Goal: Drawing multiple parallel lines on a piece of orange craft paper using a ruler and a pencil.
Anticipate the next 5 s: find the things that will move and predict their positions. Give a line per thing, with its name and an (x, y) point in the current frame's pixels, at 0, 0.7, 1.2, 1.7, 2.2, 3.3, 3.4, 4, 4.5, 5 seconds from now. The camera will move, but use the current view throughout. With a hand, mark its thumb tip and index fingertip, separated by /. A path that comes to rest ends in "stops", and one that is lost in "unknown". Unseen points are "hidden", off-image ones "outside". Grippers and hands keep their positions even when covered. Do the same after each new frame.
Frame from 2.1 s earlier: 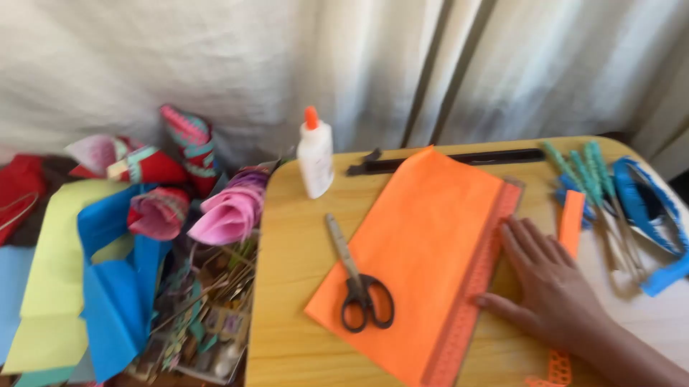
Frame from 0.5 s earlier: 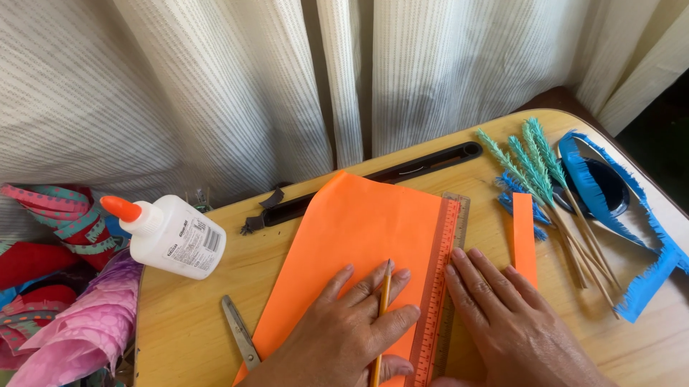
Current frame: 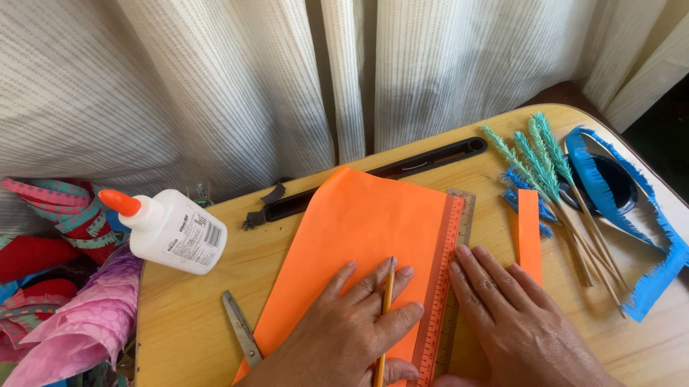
yellow pencil: (383, 329) (384, 332) (393, 345) (395, 344) (394, 346) (396, 361) (396, 359) (397, 360) (397, 360) (365, 375)
transparent ruler: (441, 303) (442, 304) (442, 307) (446, 306) (446, 307) (451, 328) (451, 327) (451, 328) (448, 331) (442, 332)
left hand: (415, 373)/(412, 310) (415, 376)/(415, 311) (417, 376)/(432, 324) (416, 377)/(431, 325) (413, 377)/(430, 325) (426, 372)/(435, 314) (425, 373)/(435, 314) outside/(435, 316) outside/(436, 316) (419, 352)/(437, 285)
right hand: (436, 375)/(452, 266) (432, 386)/(451, 263) outside/(449, 264) outside/(452, 267) outside/(450, 264) (450, 373)/(450, 250) (451, 373)/(449, 250) (451, 379)/(448, 251) (450, 377)/(451, 250) (440, 381)/(451, 258)

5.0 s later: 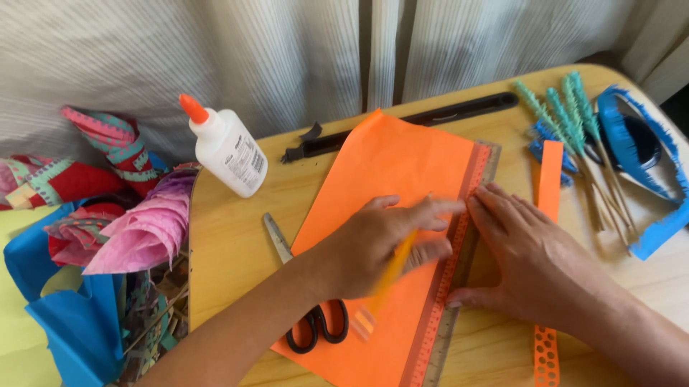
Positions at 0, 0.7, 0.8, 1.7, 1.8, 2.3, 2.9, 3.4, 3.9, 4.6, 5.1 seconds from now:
yellow pencil: (392, 274) (429, 200) (428, 199) (433, 199) (433, 199) (434, 196) (417, 147) (438, 148) (445, 153) (423, 246) outside
left hand: (443, 251)/(460, 209) (462, 203)/(464, 185) (463, 204)/(463, 185) (462, 210)/(464, 186) (463, 218)/(463, 186) (461, 218)/(458, 186) (457, 135)/(468, 132) (463, 146)/(462, 146) (466, 149)/(463, 149) (442, 234)/(437, 235) (400, 374)/(387, 378)

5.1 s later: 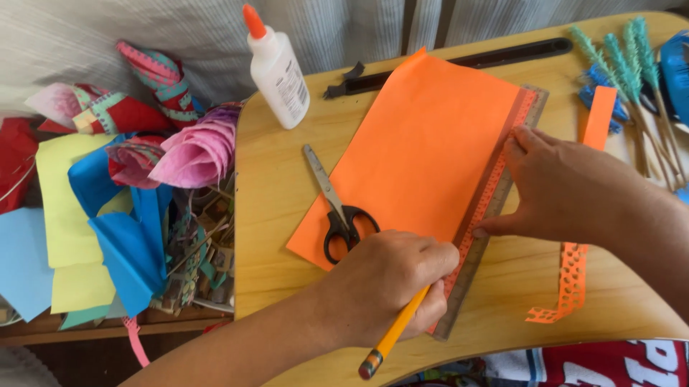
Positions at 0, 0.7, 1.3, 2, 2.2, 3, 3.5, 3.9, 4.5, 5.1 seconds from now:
yellow pencil: (405, 318) outside (342, 330) (414, 221) (416, 220) (401, 224) stops
transparent ruler: (484, 206) (484, 206) (484, 206) (490, 211) (496, 208) (501, 201) (503, 198) (503, 196) (503, 196) (498, 202)
orange paper sheet: (420, 185) (420, 185) (420, 185) (437, 188) (443, 181) (449, 172) stops
left hand: (432, 284)/(422, 283) (405, 369)/(402, 363) (411, 273)/(425, 258) (447, 241)/(447, 186) (449, 238)/(454, 183) (424, 257)/(438, 190) (425, 252)/(436, 190) (424, 253)/(437, 189) stops
right hand: (475, 234)/(510, 153) (478, 228)/(522, 172) (478, 231)/(519, 164) (476, 237)/(514, 142) (480, 238)/(515, 145) (484, 241)/(516, 142) (484, 238)/(518, 140) (486, 237)/(518, 139) (486, 235)/(520, 139) (492, 249)/(521, 134)

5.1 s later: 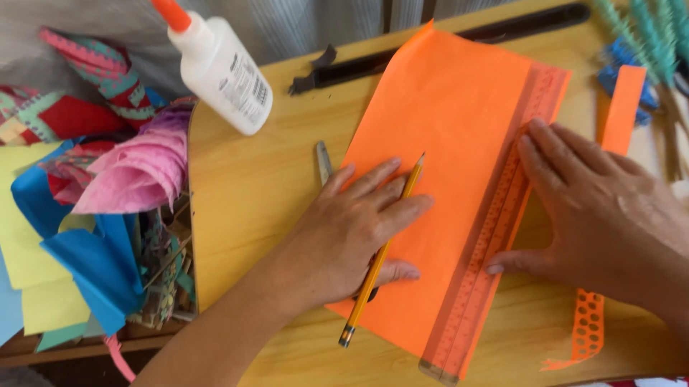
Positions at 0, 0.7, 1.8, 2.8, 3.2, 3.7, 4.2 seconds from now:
yellow pencil: (383, 249) (384, 250) (383, 254) (379, 257) (380, 258) (379, 258) (461, 172)
left hand: (411, 281)/(423, 205) (412, 281)/(423, 204) (411, 283)/(423, 207) (412, 283)/(425, 207) (412, 284)/(425, 206) (412, 283)/(426, 207) (526, 146)/(528, 127)
right hand: (490, 271)/(524, 136) (489, 265)/(523, 132) (486, 267)/(523, 134) (482, 266)/(526, 137) (484, 266)/(525, 135) (481, 266)/(524, 135) (473, 271)/(522, 138)

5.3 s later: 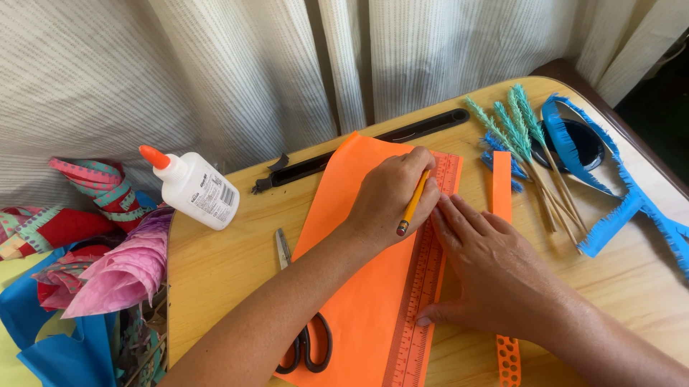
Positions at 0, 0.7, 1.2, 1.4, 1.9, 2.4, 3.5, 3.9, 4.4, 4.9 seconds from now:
yellow pencil: (416, 200) (409, 235) outside outside (306, 325) (361, 297) (353, 293) (355, 291) (356, 288) (329, 226)
orange paper sheet: (365, 264) (365, 264) (365, 264) (365, 264) (365, 264) (387, 268) (386, 260) (386, 267) stops
left hand: (427, 180)/(425, 176) (421, 208)/(408, 213) outside outside (341, 306)/(341, 278) (384, 322)/(386, 262) (384, 317)/(384, 255) (383, 315)/(382, 256) (384, 315)/(382, 254) (358, 203)/(374, 194)
right hand: (413, 322)/(430, 207) (415, 320)/(430, 208) (424, 317)/(432, 207) (424, 318)/(432, 206) (424, 320)/(433, 208) (432, 315)/(434, 208) (432, 318)/(436, 205) (435, 317)/(435, 204) (430, 317)/(439, 201) (429, 317)/(435, 204)

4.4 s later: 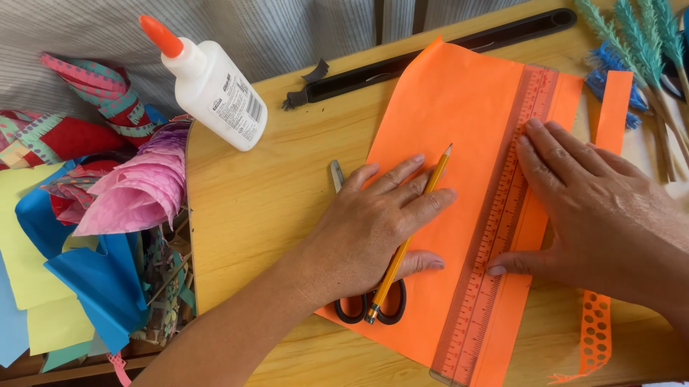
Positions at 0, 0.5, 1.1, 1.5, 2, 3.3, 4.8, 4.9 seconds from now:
yellow pencil: (409, 233) (390, 155) (495, 111) (501, 112) (453, 290) (379, 302) (388, 205) (389, 206)
black-handled scissors: (357, 249) (357, 249) (357, 249) (357, 249) (357, 249) (357, 251) (250, 249) (250, 249)
left hand: (440, 266)/(447, 196) (437, 126)/(452, 118) (530, 92)/(528, 89) (532, 93)/(528, 91) (478, 251)/(478, 251) (407, 302)/(392, 290) (420, 233)/(410, 191) (420, 234)/(409, 191)
right hand: (487, 270)/(521, 136) (482, 269)/(518, 138) (473, 268)/(518, 138) (473, 269)/(518, 137) (480, 266)/(517, 139) (482, 267)/(518, 140) (473, 276)/(521, 137) (472, 276)/(521, 136)

